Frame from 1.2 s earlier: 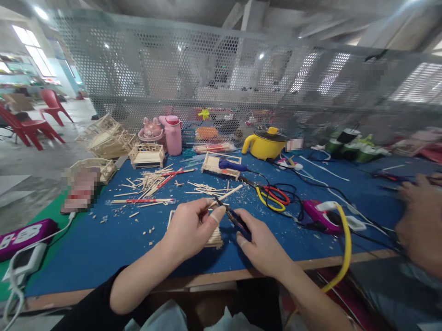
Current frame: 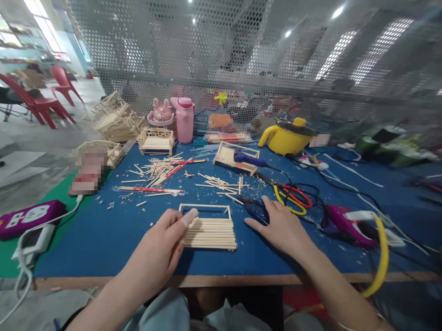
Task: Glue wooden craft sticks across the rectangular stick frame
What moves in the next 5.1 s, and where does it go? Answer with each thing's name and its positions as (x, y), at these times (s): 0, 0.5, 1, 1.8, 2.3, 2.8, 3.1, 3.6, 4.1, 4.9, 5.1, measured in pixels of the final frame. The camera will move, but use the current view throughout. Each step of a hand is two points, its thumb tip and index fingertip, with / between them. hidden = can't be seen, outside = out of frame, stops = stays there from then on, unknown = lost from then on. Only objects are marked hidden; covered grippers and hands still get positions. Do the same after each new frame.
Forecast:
scissors with red and yellow handles: (285, 192) (285, 192) (285, 192) (284, 192) (281, 190) (269, 235) (258, 252) (258, 257) (256, 263) (265, 257) (264, 267)
thin wooden craft stick: hidden hidden (222, 259) (214, 251) (204, 223) (202, 211) (209, 224) (214, 229) hidden hidden hidden
left hand: (178, 235)/(198, 213) (201, 253)/(219, 230) (212, 268)/(229, 256) (205, 263)/(219, 250) (200, 233)/(206, 219) (207, 219)/(209, 208) (219, 230)/(226, 226) (219, 235)/(230, 221) (201, 236)/(222, 223) (211, 243)/(233, 231) (214, 243)/(233, 231)
right hand: (250, 217)/(264, 200) (236, 252)/(224, 240) (273, 195)/(270, 188) (283, 194)/(281, 188) (273, 187)/(262, 173) (242, 241)/(244, 211) (227, 268)/(228, 229) (232, 281)/(232, 242) (227, 278)/(227, 236) (243, 251)/(239, 245) (237, 276)/(235, 237)

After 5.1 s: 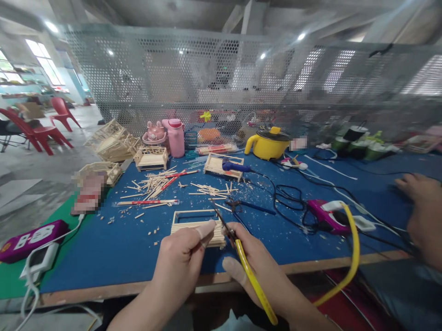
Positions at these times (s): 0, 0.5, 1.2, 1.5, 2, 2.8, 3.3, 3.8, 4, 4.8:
scissors with red and yellow handles: (241, 250) (252, 228) (258, 201) stops
left hand: (201, 237)/(216, 224) (199, 240)/(215, 228) (188, 235)/(207, 226) (170, 230)/(179, 212) (178, 230)/(174, 216) (177, 230)/(167, 214) (212, 238)/(205, 218) (210, 234)/(204, 214) (212, 235)/(204, 215) (203, 239)/(202, 220)
right hand: (219, 259)/(218, 230) (235, 227)/(239, 223) (215, 237)/(206, 233) (222, 215)/(217, 219) (218, 212)/(216, 216) (222, 219)/(211, 217) (233, 221)/(227, 207) (220, 232)/(218, 216) stops

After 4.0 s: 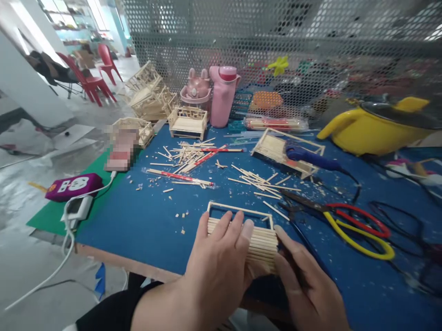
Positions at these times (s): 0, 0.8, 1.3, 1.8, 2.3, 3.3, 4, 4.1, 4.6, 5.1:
left hand: (265, 260)/(253, 222) (246, 254)/(248, 226) (255, 258)/(249, 224) (208, 253)/(186, 208) (207, 242)/(201, 204) (250, 255)/(246, 223) (249, 254)/(245, 223) (247, 254)/(244, 223) (254, 262)/(244, 227) (253, 262)/(244, 227)
right hand: (276, 255)/(273, 229) (278, 259)/(274, 230) (270, 270)/(255, 232) (267, 265)/(258, 231) (267, 266)/(260, 232) (274, 270)/(264, 230) (285, 252)/(270, 224) (294, 252)/(277, 225) (282, 274)/(289, 232) (275, 281)/(303, 238)

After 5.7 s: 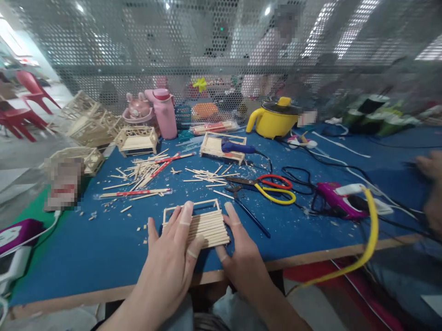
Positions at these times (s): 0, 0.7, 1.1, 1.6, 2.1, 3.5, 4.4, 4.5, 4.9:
left hand: (196, 236)/(193, 203) (167, 247)/(148, 213) (188, 255)/(157, 216) (161, 255)/(139, 223) (183, 258)/(159, 222) (169, 251)/(160, 216) (173, 248)/(181, 220) (173, 249)/(184, 221) (176, 248)/(186, 220)
right hand: (221, 236)/(227, 203) (242, 244)/(239, 206) (249, 249)/(248, 211) (241, 204)/(231, 189) (204, 238)/(190, 210) (165, 261)/(171, 219) (167, 290)/(188, 221) (190, 304)/(180, 266) (228, 284)/(226, 242)

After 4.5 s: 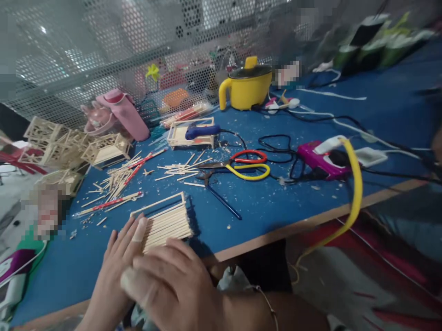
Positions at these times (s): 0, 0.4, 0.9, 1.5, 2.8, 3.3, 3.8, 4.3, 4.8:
blue-handled cutting pliers: (213, 186) (213, 186) (213, 186) (213, 186) (233, 208) (228, 220) (192, 222) (169, 239) (148, 251)
scissors with red and yellow handles: (237, 165) (237, 165) (237, 165) (235, 164) (215, 175) stops
thin wooden craft stick: hidden hidden hidden hidden (154, 210) (159, 214) (159, 216) (159, 220) (158, 225)
left hand: (145, 250)/(147, 221) (147, 249)/(148, 220) (151, 248)/(150, 218) (152, 213)/(161, 200) (159, 215)/(172, 189) (165, 228)/(184, 210) (159, 222)/(169, 243) (159, 226)/(174, 243) (163, 229)/(177, 245)
right hand: (128, 307)/(116, 272) (176, 279)/(177, 236) (194, 233)/(206, 195) (249, 165)/(238, 160) (227, 197)/(217, 188) (213, 257)/(189, 186) (231, 232)/(197, 190) (232, 233)/(194, 195) (227, 230)/(195, 197)

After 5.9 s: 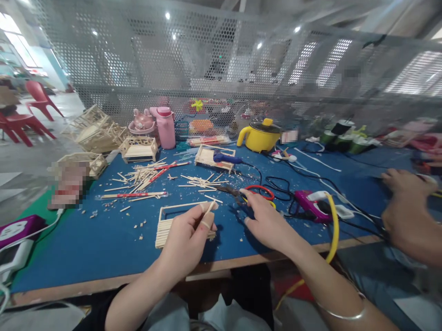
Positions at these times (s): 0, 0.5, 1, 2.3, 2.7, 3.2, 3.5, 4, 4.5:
blue-handled cutting pliers: (241, 211) (230, 203) (235, 203) (235, 203) (235, 203) (235, 203) (235, 203) (235, 203) hidden
scissors with red and yellow handles: (249, 195) (249, 195) (256, 191) (240, 240) (245, 240) (254, 203) (252, 191) stops
thin wooden craft stick: (209, 209) (210, 207) (206, 213) hidden hidden (199, 233) (200, 218) (200, 202) (200, 201)
left hand: (215, 213)/(219, 207) (213, 212)/(219, 209) (211, 217)/(215, 210) (203, 228)/(205, 248) (205, 230)/(205, 253) (207, 237)/(212, 235) (160, 228)/(171, 207) (189, 203)/(204, 204) (188, 209)/(205, 188)
right hand: (246, 218)/(240, 190) (225, 210)/(238, 189) (263, 196)/(249, 181) (219, 256)/(218, 223) (220, 252)/(220, 230) (249, 206)/(252, 197) (255, 200)/(251, 193) (228, 213)/(227, 214) (209, 206)/(207, 207)

